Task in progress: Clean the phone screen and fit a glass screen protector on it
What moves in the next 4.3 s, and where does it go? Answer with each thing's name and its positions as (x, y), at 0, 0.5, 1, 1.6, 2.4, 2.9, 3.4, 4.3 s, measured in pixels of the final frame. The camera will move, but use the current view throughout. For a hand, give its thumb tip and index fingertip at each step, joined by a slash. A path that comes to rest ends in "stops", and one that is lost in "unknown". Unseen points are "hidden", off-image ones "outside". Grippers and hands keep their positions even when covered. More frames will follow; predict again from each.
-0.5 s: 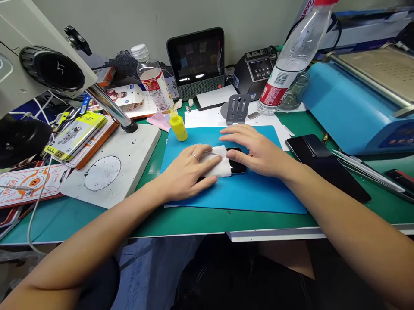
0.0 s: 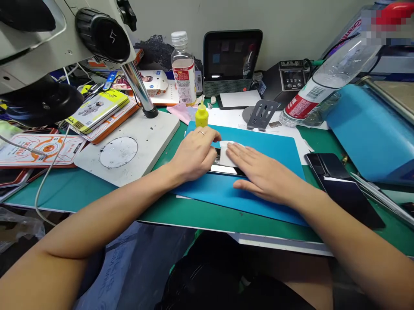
white cleaning wipe: (230, 155) (225, 163) (235, 156) (232, 158) (242, 158) (235, 171) (237, 155) (241, 167)
left hand: (211, 145)/(219, 142) (197, 136)/(198, 144) (200, 137)/(203, 143) (204, 132)/(209, 137) (211, 149)/(218, 144) (207, 145)/(214, 144) (206, 164)/(223, 142) (218, 172)/(223, 150)
right hand: (230, 191)/(224, 153) (207, 203)/(209, 158) (204, 190)/(224, 151) (201, 186)/(222, 151) (207, 179)/(233, 150) (210, 208)/(225, 168) (207, 173)/(227, 147) (221, 187)/(225, 164)

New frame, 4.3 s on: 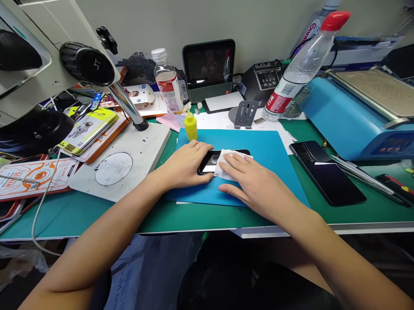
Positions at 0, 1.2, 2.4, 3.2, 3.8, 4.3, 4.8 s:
white cleaning wipe: (232, 164) (213, 161) (246, 164) (208, 157) (246, 168) (232, 154) (212, 164)
left hand: (212, 173)/(214, 151) (194, 146)/(204, 140) (210, 175)/(199, 154) (204, 179)/(198, 152) (206, 181)/(205, 152) (207, 177)/(204, 146) (195, 168)/(208, 146)
right hand: (217, 186)/(217, 164) (192, 185)/(201, 156) (230, 188)/(238, 159) (181, 192)/(196, 155) (229, 199)/(237, 164) (206, 179)/(222, 148) (194, 205)/(199, 162)

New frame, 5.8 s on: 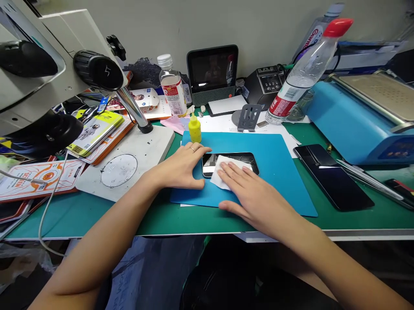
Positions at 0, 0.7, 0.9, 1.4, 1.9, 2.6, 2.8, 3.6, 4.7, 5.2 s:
black-screen smartphone with silver frame: (230, 164) (230, 164) (230, 164) (230, 164) (230, 164) (230, 164) (230, 164) (234, 167) (236, 164) (241, 165)
white cleaning wipe: (228, 171) (221, 160) (219, 168) (258, 168) (240, 162) (236, 158) (241, 167) (249, 168) (255, 172) (227, 165)
left hand: (202, 180)/(211, 152) (211, 179)/(212, 150) (214, 183)/(213, 148) (221, 180)/(205, 156) (222, 181)/(199, 164) (221, 180)/(199, 166) (220, 161)/(202, 158) (215, 177)/(220, 157) (218, 177)/(220, 159) (217, 177)/(220, 150)
right hand: (217, 203)/(216, 171) (195, 187)/(209, 155) (200, 208)/(205, 171) (243, 190)/(246, 164) (225, 183)/(226, 160) (224, 181)/(222, 158) (238, 183)/(229, 167) (247, 183)/(235, 170) (253, 182)/(244, 173) (217, 187)/(211, 170)

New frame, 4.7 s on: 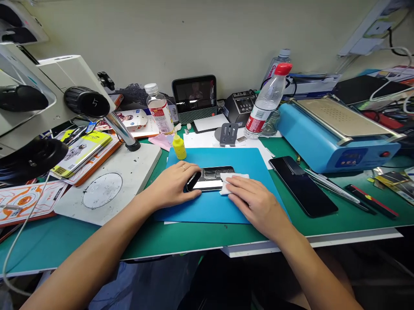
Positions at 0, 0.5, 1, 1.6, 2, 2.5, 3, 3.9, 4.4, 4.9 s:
white cleaning wipe: (234, 183) (208, 179) (216, 175) (207, 177) (226, 185) (200, 183) (215, 172) (215, 170) (205, 187) (196, 179)
left hand: (200, 190)/(202, 173) (200, 190)/(202, 165) (200, 194)/(202, 162) (204, 209)/(201, 161) (203, 216)/(200, 158) (195, 182)/(196, 156) (191, 170)/(195, 158) (182, 163)/(193, 164) (178, 163)/(192, 161) (181, 158)/(190, 150)
right hand: (232, 194)/(224, 185) (199, 200)/(194, 184) (202, 197)/(202, 176) (196, 199)/(195, 178) (218, 202)/(213, 181) (182, 218)/(188, 180) (195, 200)/(205, 168) (190, 197)/(208, 165) (186, 231)/(195, 186) (182, 216)/(187, 178)

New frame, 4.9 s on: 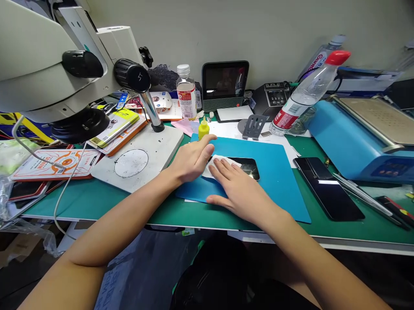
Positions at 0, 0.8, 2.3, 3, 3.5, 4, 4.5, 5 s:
white cleaning wipe: (220, 167) (216, 162) (220, 161) (250, 165) (219, 170) (250, 167) (220, 171) (248, 165)
left hand: (214, 143)/(217, 138) (201, 154)/(203, 156) (206, 151)/(209, 151) (219, 184)/(214, 157) (209, 159)/(213, 153) (205, 156)/(216, 149) (208, 153)/(215, 154) (211, 152)/(216, 155)
right hand: (204, 199)/(209, 165) (202, 180)/(209, 159) (197, 184)/(210, 156) (232, 182)/(242, 158) (192, 207)/(206, 165) (230, 190)/(242, 162) (198, 208)/(212, 168) (226, 185)/(240, 159)

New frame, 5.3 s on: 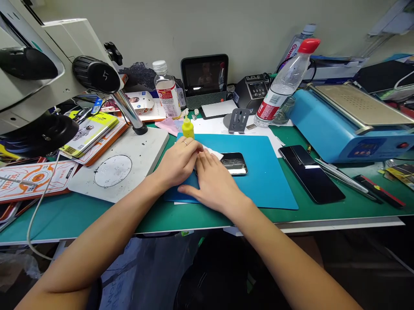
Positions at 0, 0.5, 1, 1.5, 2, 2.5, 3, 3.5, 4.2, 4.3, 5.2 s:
black-screen smartphone with silver frame: (228, 164) (228, 164) (228, 164) (228, 164) (218, 162) (224, 156) (223, 149) (216, 137) (202, 125) (200, 119) (194, 130)
white cleaning wipe: (210, 157) (231, 169) (208, 156) (229, 169) (240, 161) (260, 148) stops
left hand: (196, 150)/(202, 154) (191, 149)/(197, 152) (193, 149)/(197, 153) (194, 150)/(197, 154) (210, 182)/(206, 152) (207, 174)/(209, 155) (212, 177)/(209, 147) (222, 169)/(216, 143) (216, 170)/(208, 132) (217, 170)/(208, 131) (217, 178)/(205, 134)
right hand: (175, 187)/(193, 152) (218, 197)/(225, 166) (177, 188)/(196, 152) (217, 206)/(222, 168) (247, 167)/(239, 159) (230, 140)/(232, 147) (222, 173)/(213, 149) (219, 166)/(213, 136) (219, 153)/(205, 122) (213, 150)/(196, 121) (209, 160)/(191, 129)

